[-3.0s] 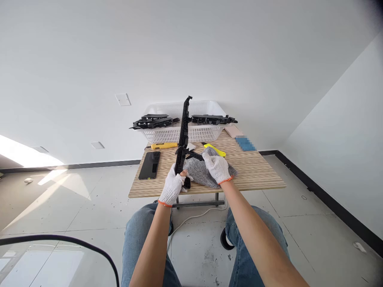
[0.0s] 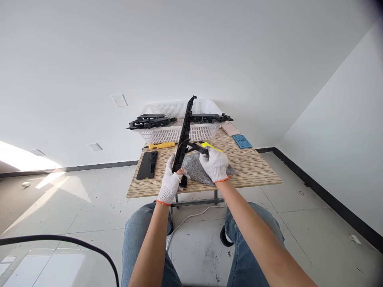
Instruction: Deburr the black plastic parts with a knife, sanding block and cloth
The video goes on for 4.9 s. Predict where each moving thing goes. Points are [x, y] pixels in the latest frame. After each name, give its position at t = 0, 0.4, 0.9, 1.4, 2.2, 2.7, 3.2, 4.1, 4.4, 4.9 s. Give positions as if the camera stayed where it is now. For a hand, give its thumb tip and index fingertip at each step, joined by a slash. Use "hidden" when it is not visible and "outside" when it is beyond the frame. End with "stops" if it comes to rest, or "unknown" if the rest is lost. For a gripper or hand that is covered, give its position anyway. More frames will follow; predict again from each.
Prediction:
long black plastic part: [184, 137] [184, 137] [172, 137] [171, 136] [174, 136] [177, 129] [171, 133] [167, 131] [172, 130] [179, 129]
left hand: [184, 166]/[174, 155] [184, 165]/[176, 156] [185, 164]/[174, 156] [185, 165]/[174, 156] [192, 170]/[182, 157] [187, 158]/[185, 153] [193, 168]/[184, 154] [189, 170]/[180, 154] [189, 170]/[181, 153] [186, 170]/[175, 150]
right hand: [203, 152]/[205, 155] [207, 150]/[209, 153] [209, 152]/[206, 151] [212, 152]/[207, 148] [207, 149]/[208, 145] [193, 145]/[194, 142] [189, 148]/[193, 143] unknown

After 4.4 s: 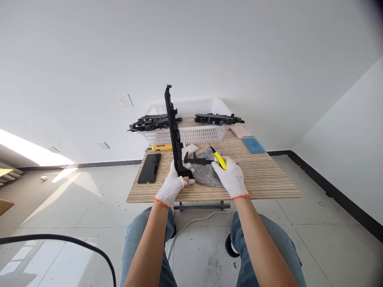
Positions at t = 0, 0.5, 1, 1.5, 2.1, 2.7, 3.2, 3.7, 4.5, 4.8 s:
long black plastic part: [175, 132] [183, 132] [181, 133] [182, 134] [184, 134] stops
yellow and black utility knife: [220, 160] [218, 158] [218, 172] [218, 181] [220, 176] [219, 177] [217, 179] [215, 179] [215, 186] [213, 188]
left hand: [192, 177]/[184, 158] [189, 177]/[178, 154] [189, 174]/[177, 153] [188, 170]/[179, 151] [187, 170]/[180, 154] [189, 171]/[179, 152] [189, 171]/[177, 151] [188, 171]/[178, 151] [188, 170]/[183, 153] [188, 170]/[186, 155]
right hand: [213, 164]/[215, 161] [215, 162]/[218, 153] [216, 176]/[216, 169] [215, 183]/[216, 178] [215, 181]/[217, 177] [215, 181]/[216, 177] [215, 182]/[216, 179] [214, 180]/[218, 185] [214, 192]/[207, 177] [212, 194]/[202, 178]

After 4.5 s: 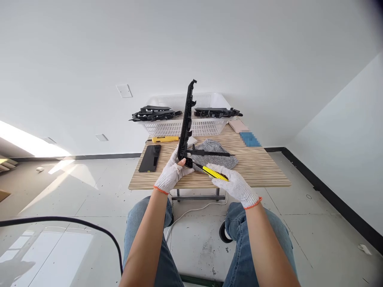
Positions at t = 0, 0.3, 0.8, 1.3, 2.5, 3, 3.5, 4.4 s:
yellow and black utility knife: [212, 173] [211, 176] [211, 176] [210, 175] [208, 173] [210, 174] [211, 170] [210, 160]
left hand: [187, 158]/[183, 144] [188, 158]/[186, 145] [187, 159]/[184, 144] [188, 160]/[184, 143] [190, 161]/[187, 146] [192, 161]/[189, 147] [188, 159]/[186, 148] [175, 151]/[180, 151]
right hand: [211, 179]/[206, 166] [210, 181]/[201, 167] [209, 182]/[200, 168] [209, 180]/[199, 168] [205, 179]/[199, 165] [209, 177]/[200, 164] [210, 174]/[202, 162] [202, 166]/[204, 157]

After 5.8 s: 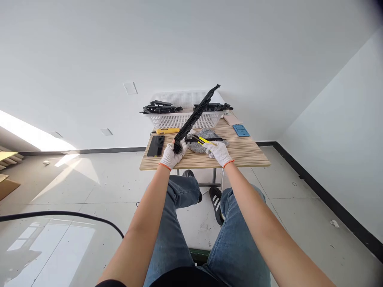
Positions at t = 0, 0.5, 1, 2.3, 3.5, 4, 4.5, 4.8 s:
long black plastic part: [193, 119] [196, 118] [196, 119] [195, 121] [183, 119] [183, 118] stops
yellow and black utility knife: [205, 142] [201, 150] [201, 149] [203, 146] [203, 155] [203, 155] [204, 151] [204, 154]
left hand: [174, 141]/[179, 138] [182, 141]/[181, 138] [180, 142]/[182, 138] [187, 144]/[187, 145] [185, 141]/[186, 141] [184, 141]/[187, 142] [186, 141]/[188, 143] [185, 140]/[190, 144]
right hand: [201, 143]/[204, 147] [200, 145]/[207, 151] [201, 143]/[208, 150] [207, 140]/[211, 152] [207, 146]/[211, 156] [206, 146]/[214, 154] [207, 144]/[215, 154] [210, 144]/[215, 154]

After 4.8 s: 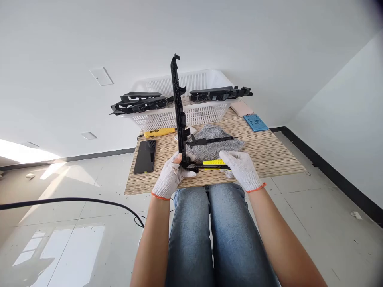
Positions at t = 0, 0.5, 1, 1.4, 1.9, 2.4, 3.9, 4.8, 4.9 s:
yellow and black utility knife: [212, 165] [214, 165] [217, 161] [217, 161] [220, 163] [213, 164] [220, 164] [216, 165] [216, 165]
left hand: [185, 152]/[191, 154] [188, 155]/[190, 147] [191, 157]/[190, 147] [193, 159]/[190, 149] [186, 154]/[192, 151] [184, 152]/[193, 157] [188, 159]/[185, 148] [185, 158]/[179, 142] [185, 158]/[180, 142]

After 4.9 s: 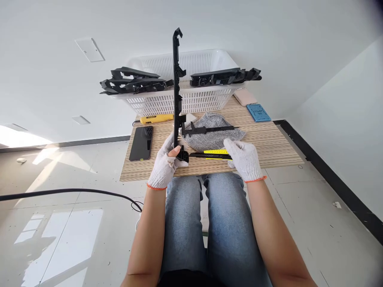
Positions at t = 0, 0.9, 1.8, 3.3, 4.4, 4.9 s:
left hand: [182, 146]/[177, 128] [174, 143]/[170, 128] [184, 146]/[178, 127] unknown

